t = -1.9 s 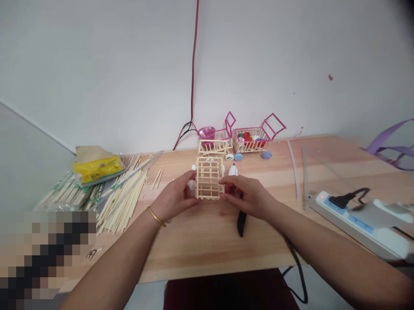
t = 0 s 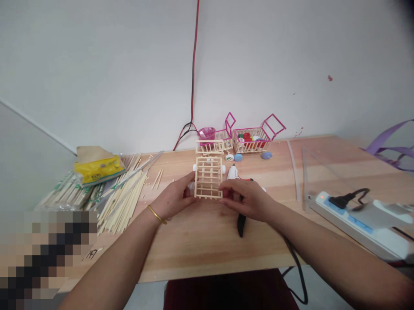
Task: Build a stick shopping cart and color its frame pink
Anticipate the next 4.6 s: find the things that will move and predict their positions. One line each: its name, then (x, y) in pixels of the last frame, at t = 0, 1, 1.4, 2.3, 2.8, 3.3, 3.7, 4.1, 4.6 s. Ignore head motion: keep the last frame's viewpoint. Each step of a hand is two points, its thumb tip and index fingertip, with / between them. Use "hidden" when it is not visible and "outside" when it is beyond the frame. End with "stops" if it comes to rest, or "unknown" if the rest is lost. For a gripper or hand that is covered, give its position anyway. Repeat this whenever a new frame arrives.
white hot glue gun: (234, 175) (234, 175) (234, 175) (234, 175) (234, 175) (234, 175) (234, 175) (243, 183) (256, 177)
right hand: (222, 200)/(219, 192) (223, 195)/(222, 191) (224, 194)/(223, 191) (228, 184)/(231, 187) (229, 184)/(231, 185) (233, 198)/(228, 177) (242, 194)/(237, 178) (250, 200)/(242, 184) (248, 185)/(244, 180)

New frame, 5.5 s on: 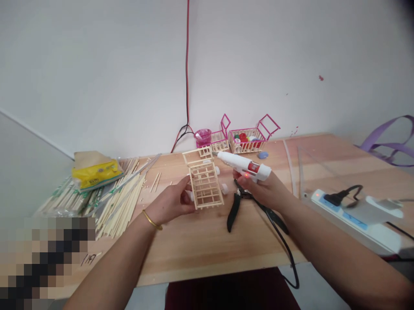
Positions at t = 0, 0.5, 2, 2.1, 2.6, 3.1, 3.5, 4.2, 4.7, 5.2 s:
unpainted wooden stick shopping cart with white wheels: (206, 183) (209, 183) (215, 180) (214, 180) (213, 181) stops
white hot glue gun: (244, 165) (248, 164) (241, 165) (241, 165) (239, 169) (237, 170) (238, 170) (238, 170) (249, 168) (231, 184)
left hand: (195, 209)/(198, 182) (201, 213)/(199, 179) (195, 201)/(200, 176) (195, 201)/(200, 177) (200, 204)/(199, 186) (200, 201)/(203, 191) (201, 200)/(204, 193) (201, 199)/(203, 193) (201, 202)/(205, 195) (200, 203)/(205, 197)
right hand: (237, 178)/(235, 177) (231, 177)/(238, 171) (226, 177)/(233, 179) (226, 177)/(233, 179) (225, 180)/(231, 179) (224, 180)/(229, 177) (224, 181)/(230, 177) (224, 181)/(229, 178) (234, 175)/(240, 176) (223, 193)/(232, 190)

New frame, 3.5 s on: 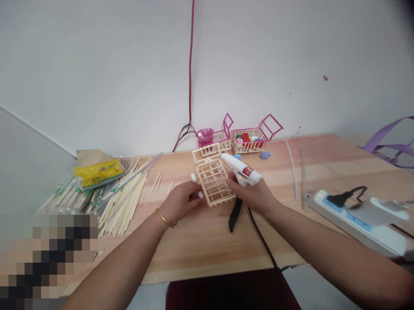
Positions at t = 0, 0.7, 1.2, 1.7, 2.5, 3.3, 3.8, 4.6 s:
white hot glue gun: (241, 170) (241, 170) (253, 168) (234, 184) (238, 183) stops
right hand: (227, 180)/(232, 177) (227, 181)/(232, 177) (238, 174)/(243, 176) (226, 193)/(235, 190) (227, 192)/(233, 185) (225, 195)/(234, 189) (227, 195)/(235, 189) (228, 193)/(235, 186)

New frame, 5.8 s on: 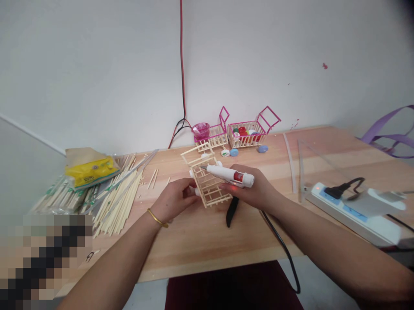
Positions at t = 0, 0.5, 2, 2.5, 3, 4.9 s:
unpainted wooden stick shopping cart with white wheels: (209, 180) (210, 180) (199, 168) (197, 167) (191, 173) (175, 188)
white hot glue gun: (230, 176) (238, 171) (247, 156) hidden hidden hidden
left hand: (197, 197)/(200, 188) (198, 195)/(200, 189) (181, 171)/(169, 158) (224, 187)/(222, 180) (207, 204)/(209, 203) (158, 206)/(152, 194)
right hand: (220, 186)/(233, 184) (225, 179)/(235, 178) (232, 164)/(237, 164) unknown

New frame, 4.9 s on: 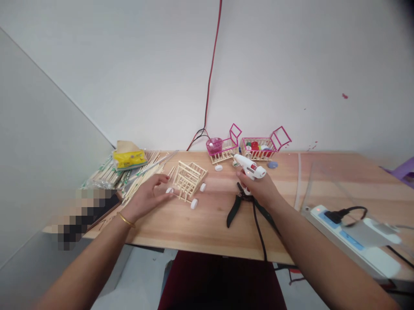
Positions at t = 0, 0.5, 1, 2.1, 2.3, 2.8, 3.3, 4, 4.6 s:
unpainted wooden stick shopping cart with white wheels: (188, 183) (191, 177) stops
white hot glue gun: hidden (246, 169) (234, 179) (218, 188) (218, 189) (218, 193) (220, 193) (220, 193) (223, 197)
left hand: (174, 192)/(171, 183) (201, 183)/(180, 154) (192, 174)/(176, 157) (188, 170)/(175, 161) (190, 172)/(175, 159) (193, 175)/(177, 160) (194, 179)/(176, 159) (195, 180)/(177, 160) (197, 186)/(169, 158)

